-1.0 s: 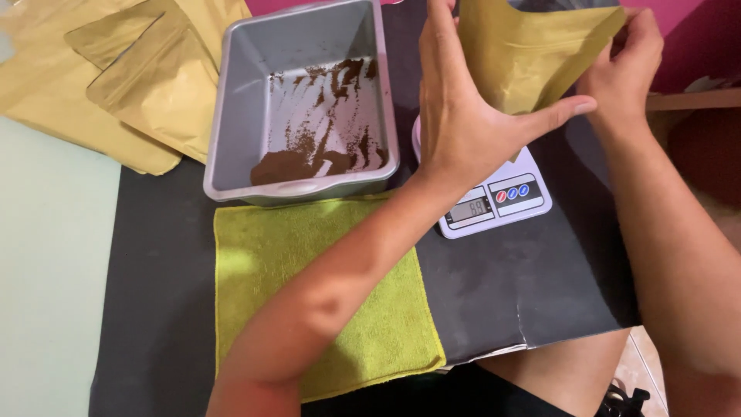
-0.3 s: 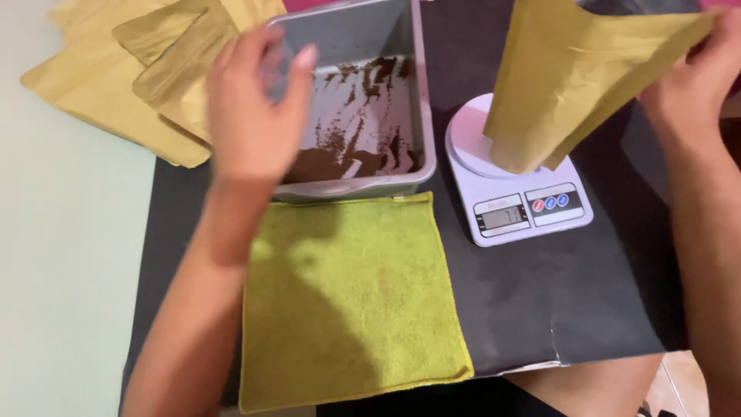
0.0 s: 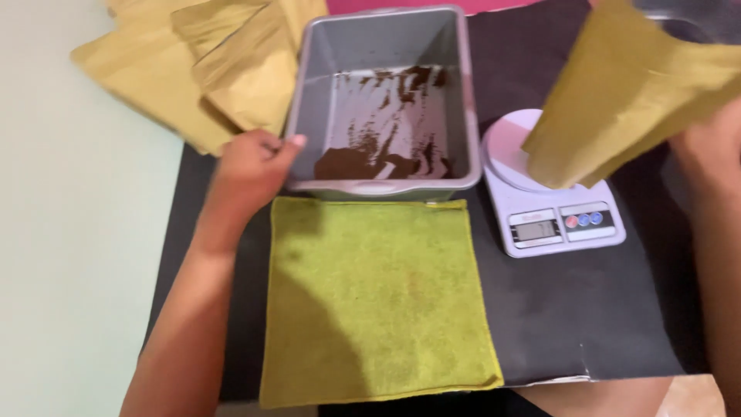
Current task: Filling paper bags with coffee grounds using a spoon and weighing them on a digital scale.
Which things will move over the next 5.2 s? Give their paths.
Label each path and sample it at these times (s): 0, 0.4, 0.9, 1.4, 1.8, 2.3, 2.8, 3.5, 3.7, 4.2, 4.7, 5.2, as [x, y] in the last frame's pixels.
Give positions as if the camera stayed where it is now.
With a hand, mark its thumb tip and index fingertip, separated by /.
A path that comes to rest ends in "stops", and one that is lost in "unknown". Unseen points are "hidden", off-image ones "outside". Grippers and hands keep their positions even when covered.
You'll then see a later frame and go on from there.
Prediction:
gray plastic tub: [382, 104] [396, 76] [394, 88] [412, 96] [401, 91] [401, 96] [381, 99] stops
open kraft paper pouch: [625, 98] [625, 98] [625, 98] [625, 98] [625, 98] [625, 98] [625, 98] [566, 36] [284, 137] [279, 153] stops
white plastic spoon: hidden hidden hidden hidden hidden hidden hidden hidden [479, 112] [459, 138] [380, 148] [368, 136]
left hand: [302, 144]/[283, 152] [317, 141]/[311, 149] [314, 152]/[311, 165] [318, 155]/[315, 167] [322, 154]/[314, 167] [331, 130]/[320, 142] [655, 136]/outside [570, 132]/[519, 0] [290, 185]/[260, 91] [262, 195]/[229, 129] [266, 194]/[226, 124] [271, 197]/[228, 122]

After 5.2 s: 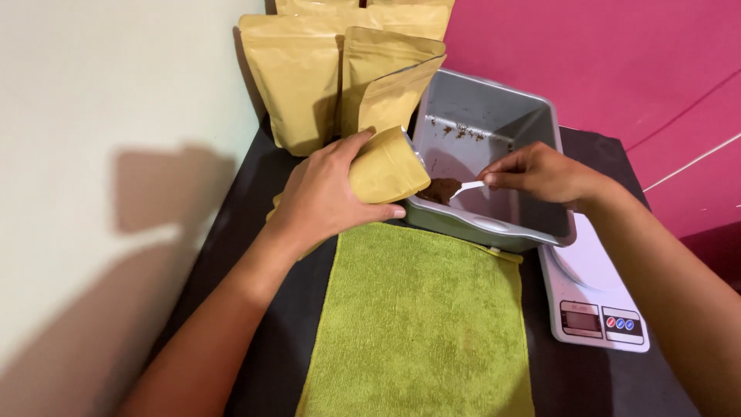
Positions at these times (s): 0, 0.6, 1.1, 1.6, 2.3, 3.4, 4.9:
open kraft paper pouch: [376, 174] [371, 184] [369, 182] [362, 186] [360, 183] [365, 184] [393, 120]
white plastic spoon: [461, 186] [474, 142] [430, 139] [447, 163] [519, 201] [454, 179] hidden
left hand: [396, 215]/[372, 132] [394, 222]/[370, 137] [391, 220]/[366, 140] [373, 223]/[354, 152] [366, 228]/[351, 162] [364, 228]/[349, 158] [452, 192]/[396, 117]
right hand: [486, 180]/[478, 179] [511, 131]/[499, 133] [453, 133]/[442, 131] [475, 161]/[470, 163] [550, 183]/[545, 194] [487, 177]/[476, 178] [575, 234]/[581, 189]

